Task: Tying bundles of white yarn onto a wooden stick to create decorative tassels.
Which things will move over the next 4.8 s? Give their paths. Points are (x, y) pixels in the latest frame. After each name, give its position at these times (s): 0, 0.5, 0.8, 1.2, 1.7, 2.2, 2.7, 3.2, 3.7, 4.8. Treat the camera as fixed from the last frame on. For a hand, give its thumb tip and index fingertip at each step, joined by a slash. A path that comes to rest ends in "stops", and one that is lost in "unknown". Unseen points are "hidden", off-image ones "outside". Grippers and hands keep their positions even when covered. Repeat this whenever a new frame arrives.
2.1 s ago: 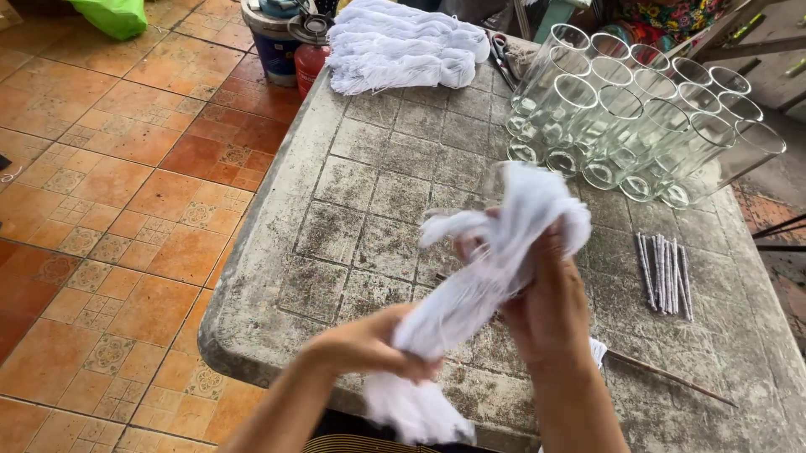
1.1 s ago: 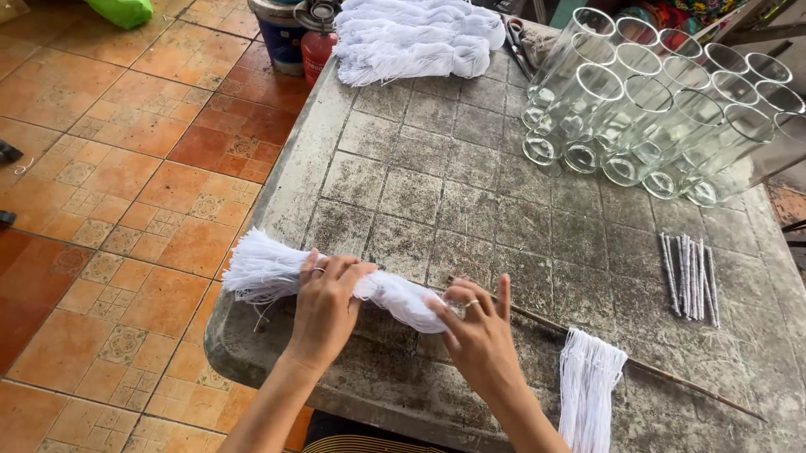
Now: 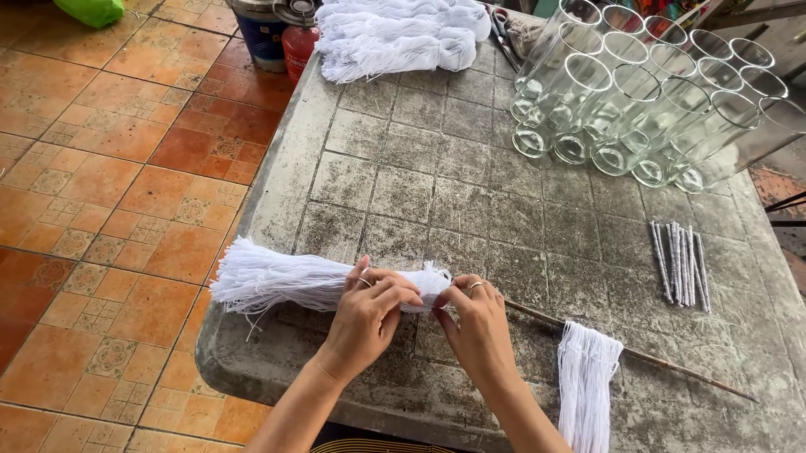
white yarn strand: hidden (450, 319) (656, 378) (558, 420) (488, 334) (500, 337) (492, 338) (496, 346) (491, 358) (503, 312)
left hand: (405, 302)/(418, 301) (413, 303)/(421, 295) (412, 308)/(422, 295) (510, 341)/(527, 326) (416, 336)/(424, 313) (455, 378)/(451, 350) (409, 339)/(405, 329) (405, 334)/(426, 330) (409, 321)/(416, 316) (412, 322)/(424, 322)
right hand: (436, 314)/(440, 300) (492, 339)/(483, 329) (560, 433)/(581, 439) (538, 360)/(529, 359) (550, 332)/(542, 320) (563, 329)/(560, 314) (579, 344)/(572, 330) (586, 348)/(580, 336) (583, 352)/(578, 341) (591, 315)/(605, 313)

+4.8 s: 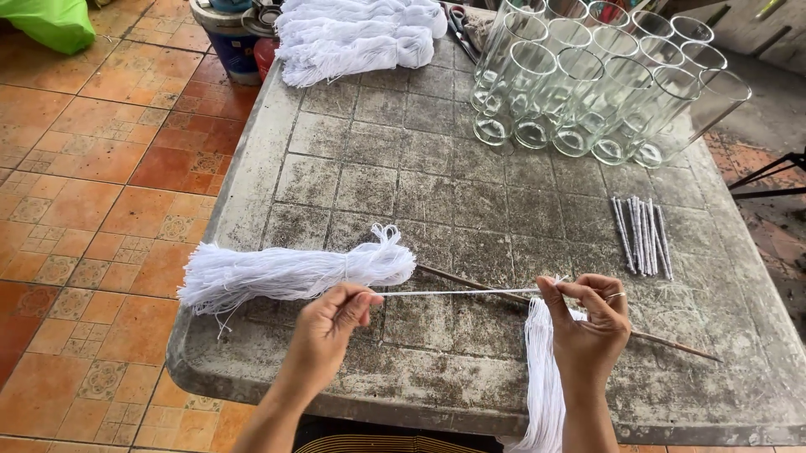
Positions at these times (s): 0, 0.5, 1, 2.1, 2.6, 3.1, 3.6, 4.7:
white yarn strand: (456, 292) (447, 326) (427, 350) (437, 366) (452, 361) (443, 337) (440, 337) (413, 339)
left hand: (367, 308)/(380, 307) (412, 322)/(417, 309) (426, 348)/(432, 347) (439, 329)/(436, 323) (446, 335)/(443, 337) (423, 311)/(424, 323) (411, 308)/(415, 319) (402, 338)/(396, 335)
right hand: (541, 288)/(553, 285) (446, 332)/(446, 298) (418, 348)/(411, 339) (450, 337)/(450, 331) (464, 319)/(456, 325) (449, 323)/(443, 336) (448, 337)/(445, 343) (405, 357)/(416, 369)

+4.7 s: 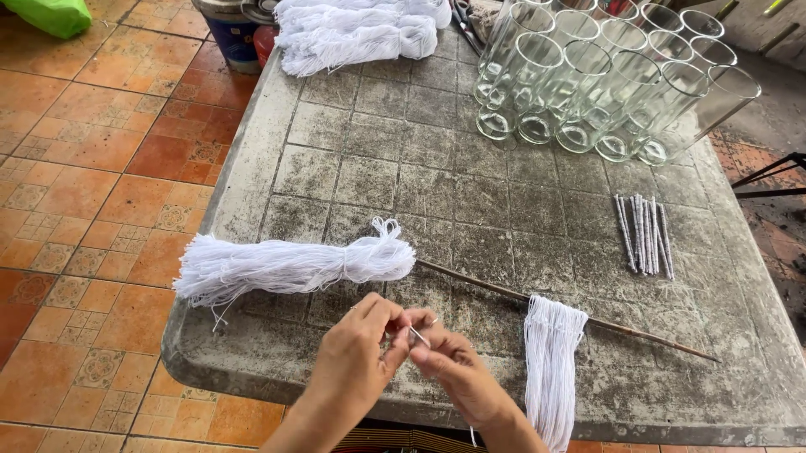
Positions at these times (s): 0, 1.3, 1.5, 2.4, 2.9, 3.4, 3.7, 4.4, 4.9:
tied bundle of white yarn: (295, 266) (295, 266) (291, 267) (279, 255) stops
white yarn strand: (419, 337) (458, 369) (457, 365) (500, 391) (482, 407) (476, 359) (475, 358) (479, 367) (452, 292)
white yarn strand: hidden (413, 297) (411, 290) (458, 299) (400, 315) (448, 316) (450, 315) (444, 310) (408, 327)
left hand: (408, 336)/(402, 333) (409, 305)/(412, 289) (392, 286)/(393, 273) (393, 306)/(406, 283) (331, 305)/(333, 289) (343, 306)/(339, 299) (343, 307)/(337, 298) (365, 303)/(374, 303) (390, 325)/(409, 313)
right hand: (412, 356)/(423, 368) (425, 304)/(424, 300) (436, 306)/(430, 303) (525, 296)/(531, 286) (443, 309)/(442, 301) (361, 314)/(366, 310) (371, 311)/(374, 308) (376, 322)/(380, 321) (422, 295)/(425, 296)

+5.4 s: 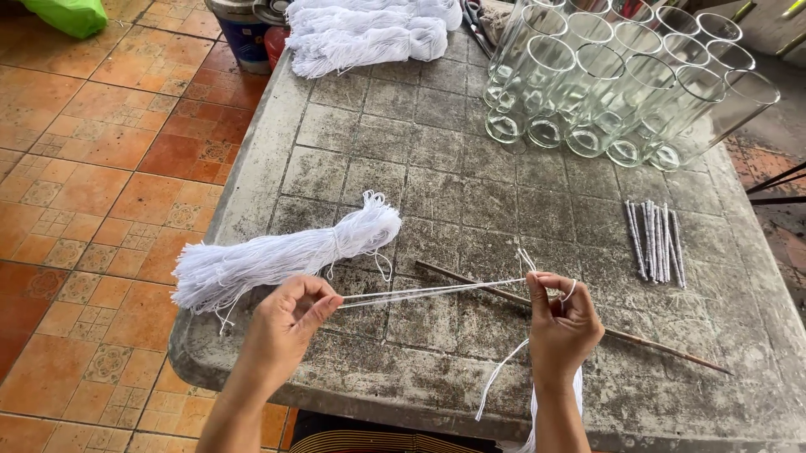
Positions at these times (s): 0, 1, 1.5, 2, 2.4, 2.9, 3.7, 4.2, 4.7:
white yarn strand: (501, 366) (491, 380) (448, 394) (444, 389) (458, 400) (450, 386) stops
white yarn strand: (435, 292) (441, 307) (405, 329) (393, 364) (462, 333) (458, 325) (446, 335) (445, 336) (440, 327)
left hand: (336, 308)/(332, 309) (410, 315)/(405, 315) (430, 360)/(421, 346) (437, 344)/(438, 319) (469, 353)/(455, 337) (450, 335)/(457, 324) (446, 339)/(443, 335) (441, 332)/(439, 338) (431, 326)/(432, 328)
right hand: (531, 280)/(542, 283) (485, 318)/(461, 303) (428, 356)/(419, 346) (452, 346)/(448, 342) (465, 325)/(467, 316) (466, 334)/(467, 332) (457, 330)/(462, 340) (457, 331)/(461, 341) (453, 335)/(453, 339)

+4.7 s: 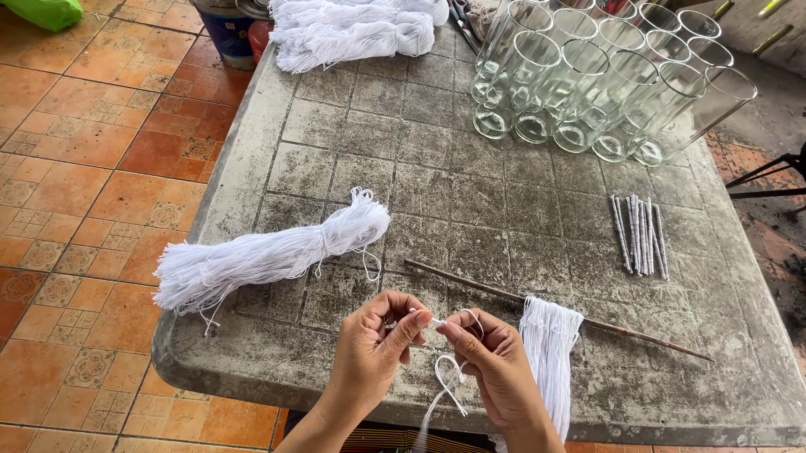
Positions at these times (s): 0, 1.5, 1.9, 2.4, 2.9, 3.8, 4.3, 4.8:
tied bundle of white yarn: (273, 255) (273, 255) (273, 255) (273, 255) (273, 255) (273, 255) (240, 263) (254, 258)
white yarn strand: (447, 383) (443, 393) (441, 384) (440, 383) (438, 385) (433, 407) (421, 397) hidden
white yarn strand: (435, 321) (439, 314) (438, 313) (441, 312) (428, 319) (419, 407) (409, 389) hidden
white yarn strand: hidden hidden hidden hidden (363, 274) (363, 274) (344, 272) (385, 401)
left hand: (426, 320)/(426, 322) (429, 324)/(427, 316) (434, 327)/(431, 312) (426, 319)/(429, 323) (414, 317)/(418, 323) (440, 363)/(435, 378) (304, 268)/(318, 256) (328, 270)/(335, 256)
right hand: (448, 328)/(448, 333) (432, 331)/(421, 327) (440, 322)/(439, 318) (444, 323)/(445, 320) (438, 330)/(438, 328) (462, 290)/(435, 277) (349, 297)/(353, 292) (538, 398)/(542, 438)

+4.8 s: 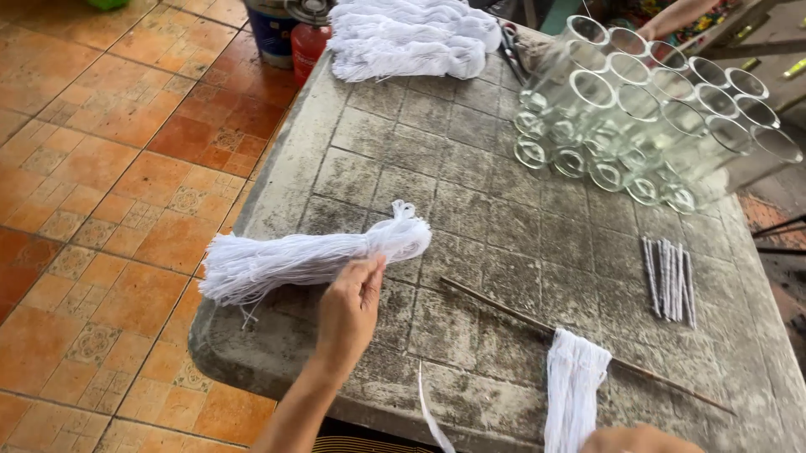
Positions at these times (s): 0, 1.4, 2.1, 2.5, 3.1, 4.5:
tied bundle of white yarn: (315, 258) (333, 262) stops
white yarn strand: hidden (538, 390) (525, 386) (490, 356) (497, 363) (548, 450)
white yarn strand: hidden (535, 403) (530, 402) (461, 345) (467, 353) outside
white yarn strand: (431, 415) (430, 337) (426, 338) (533, 342) (540, 345) (494, 335)
left hand: (385, 278)/(390, 265) (371, 340)/(365, 336) (377, 331)/(373, 325) (432, 340)/(428, 330) (460, 351)/(457, 356) (482, 345)/(488, 325)
right hand: (588, 432)/outside (434, 353)/(437, 326) (419, 357)/(419, 329) (445, 361)/(441, 356) (451, 366)/(449, 363) (486, 346)/(483, 333)

